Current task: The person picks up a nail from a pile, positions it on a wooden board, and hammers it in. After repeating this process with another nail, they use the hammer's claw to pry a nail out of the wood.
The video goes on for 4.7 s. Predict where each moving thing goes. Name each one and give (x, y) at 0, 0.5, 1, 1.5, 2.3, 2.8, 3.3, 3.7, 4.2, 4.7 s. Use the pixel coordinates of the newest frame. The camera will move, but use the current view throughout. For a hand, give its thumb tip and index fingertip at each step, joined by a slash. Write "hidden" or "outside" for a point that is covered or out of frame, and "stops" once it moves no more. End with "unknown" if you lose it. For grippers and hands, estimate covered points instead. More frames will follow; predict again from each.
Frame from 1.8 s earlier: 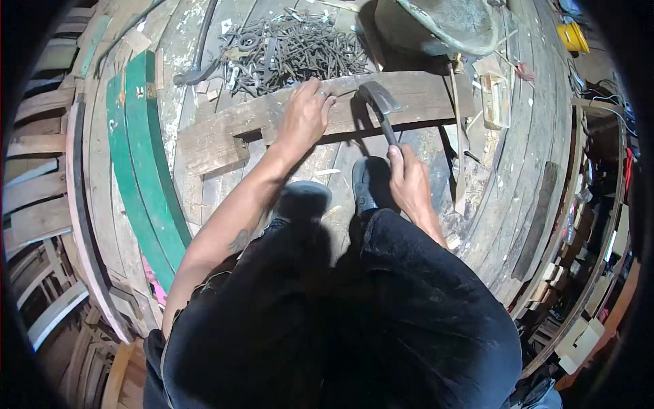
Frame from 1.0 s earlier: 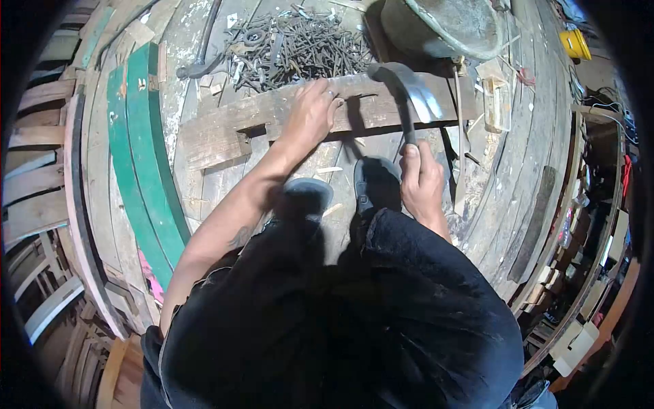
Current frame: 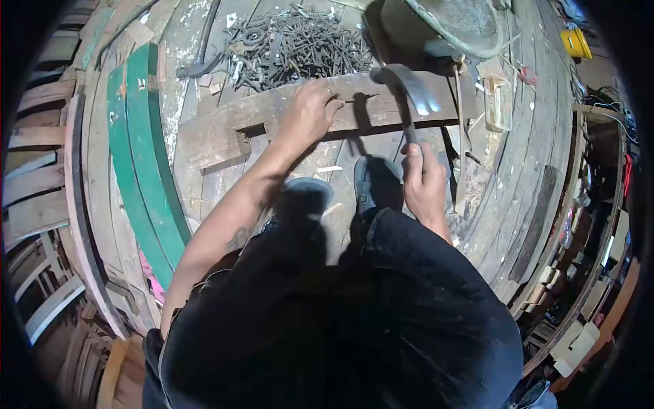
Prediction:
claw hammer: (408, 125) (419, 120) (415, 123) (417, 121) (398, 124) (402, 122) (413, 118) (409, 122) (407, 120) (435, 111)
right hand: (412, 146)/(407, 153) (419, 142)/(414, 149) (416, 144)/(411, 150) (414, 144)/(409, 152) (402, 143)/(403, 151) (404, 141)/(405, 151) (416, 137)/(414, 149) (407, 141)/(406, 149) (405, 138)/(404, 145) (429, 132)/(421, 149)

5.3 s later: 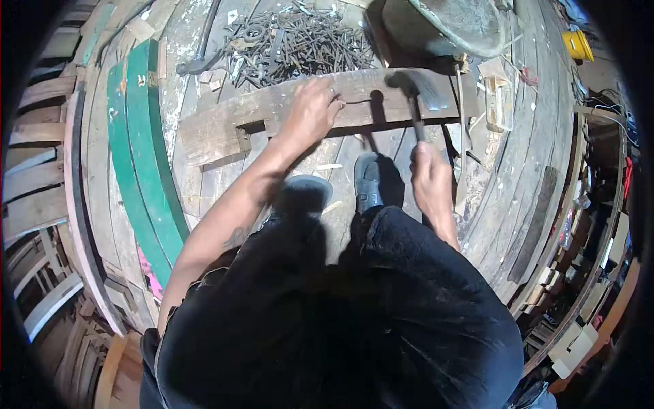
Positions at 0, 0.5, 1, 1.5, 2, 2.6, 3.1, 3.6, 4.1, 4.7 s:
claw hammer: (418, 123) (410, 121) (424, 126) (405, 131) (396, 147) (410, 163) hidden hidden hidden (390, 173)
left hand: (342, 103)/(337, 90) (343, 103)/(336, 91) (341, 102)/(337, 89) (341, 99)/(336, 91) (341, 104)/(335, 94) (303, 87)/(301, 79) unknown
right hand: (421, 143)/(415, 157) (414, 142)/(409, 153) (420, 146)/(413, 155) (409, 148)/(408, 160) (397, 162)/(396, 171) (406, 177)/(405, 171) (417, 219)/(423, 210) (409, 237)/(416, 228) (399, 239)/(406, 228) (386, 187)/(396, 179)

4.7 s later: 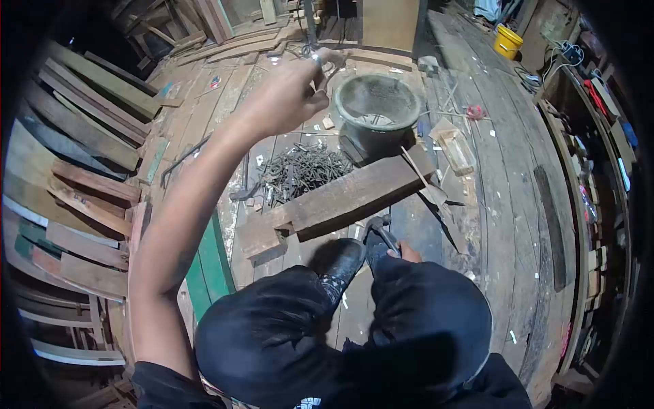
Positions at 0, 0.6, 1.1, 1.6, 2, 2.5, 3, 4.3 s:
claw hammer: (388, 241) (390, 243) (401, 213) (392, 169) (382, 194) (380, 199) (389, 203) (372, 190)
long bent nail: (330, 78) (359, 180) (356, 192) (352, 189) (348, 190) (346, 190) (352, 185) (350, 184)
left hand: (326, 98)/(336, 62) (354, 176)/(356, 172) (343, 198)/(343, 191) (341, 197)/(337, 194) (342, 197)/(340, 196) (338, 196)/(338, 188) (340, 190)/(338, 185) (339, 190)/(336, 187)
right hand: (388, 252)/(396, 246) (389, 249)/(399, 246) (399, 225)/(403, 224) (392, 183)/(391, 184) (383, 208)/(387, 209) (381, 213)/(385, 215) (390, 215)/(390, 220) (371, 201)/(377, 202)

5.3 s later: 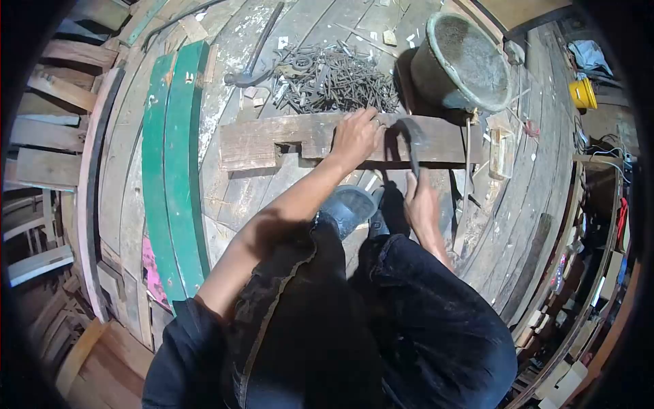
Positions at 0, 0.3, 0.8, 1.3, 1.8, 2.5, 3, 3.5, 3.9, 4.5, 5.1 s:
claw hammer: (414, 161) (441, 156) (428, 165) (440, 165) (425, 152) (452, 152) (446, 154) (433, 163) (434, 174) (435, 185) (423, 203)
right hand: (421, 173)/(424, 171) (430, 172)/(431, 171) (423, 182)/(422, 184) (432, 182)/(430, 185) (424, 166)/(426, 165) (447, 168)/(442, 168) (444, 172)/(440, 167) (431, 179)/(428, 184) (428, 186)/(423, 191) (434, 197)/(418, 204) (428, 216)/(416, 219)

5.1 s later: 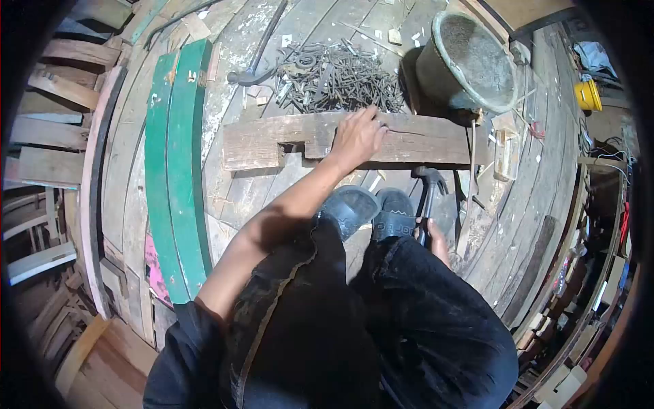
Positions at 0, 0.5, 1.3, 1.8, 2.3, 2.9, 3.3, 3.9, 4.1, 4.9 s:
claw hammer: (427, 204) (427, 207) (439, 206) (426, 174) (437, 173) (440, 175) (424, 178) (420, 179) (436, 175) (431, 174)
right hand: (432, 217)/(419, 220) (427, 229)/(415, 226) (439, 245)/(442, 235) (428, 210)/(432, 202) (431, 211)/(436, 203) (434, 215)/(438, 206) (425, 217)/(426, 211) (423, 217)/(426, 208) (432, 212)/(433, 205) (429, 212)/(433, 205)

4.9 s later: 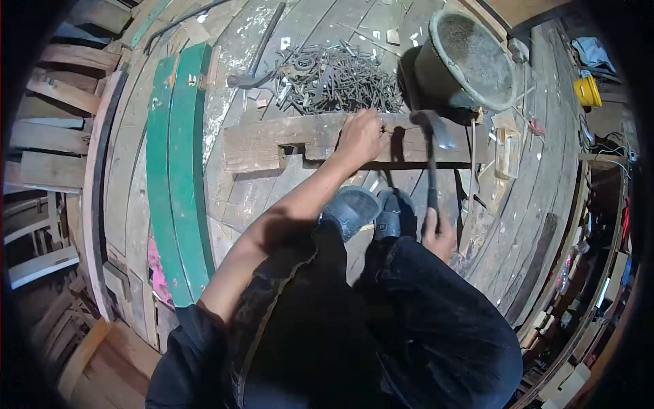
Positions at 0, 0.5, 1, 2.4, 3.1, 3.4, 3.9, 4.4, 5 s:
claw hammer: (431, 174) (433, 175) (430, 178) (445, 170) (431, 169) (453, 170) (439, 168) (449, 169) (457, 167)
right hand: (430, 211)/(434, 204) (431, 213)/(432, 208) (428, 215)/(430, 206) (442, 209)/(443, 199) (431, 205)/(432, 204) (441, 208)/(439, 200) (437, 206)/(435, 203) (445, 205)/(440, 202) (450, 206)/(448, 196)

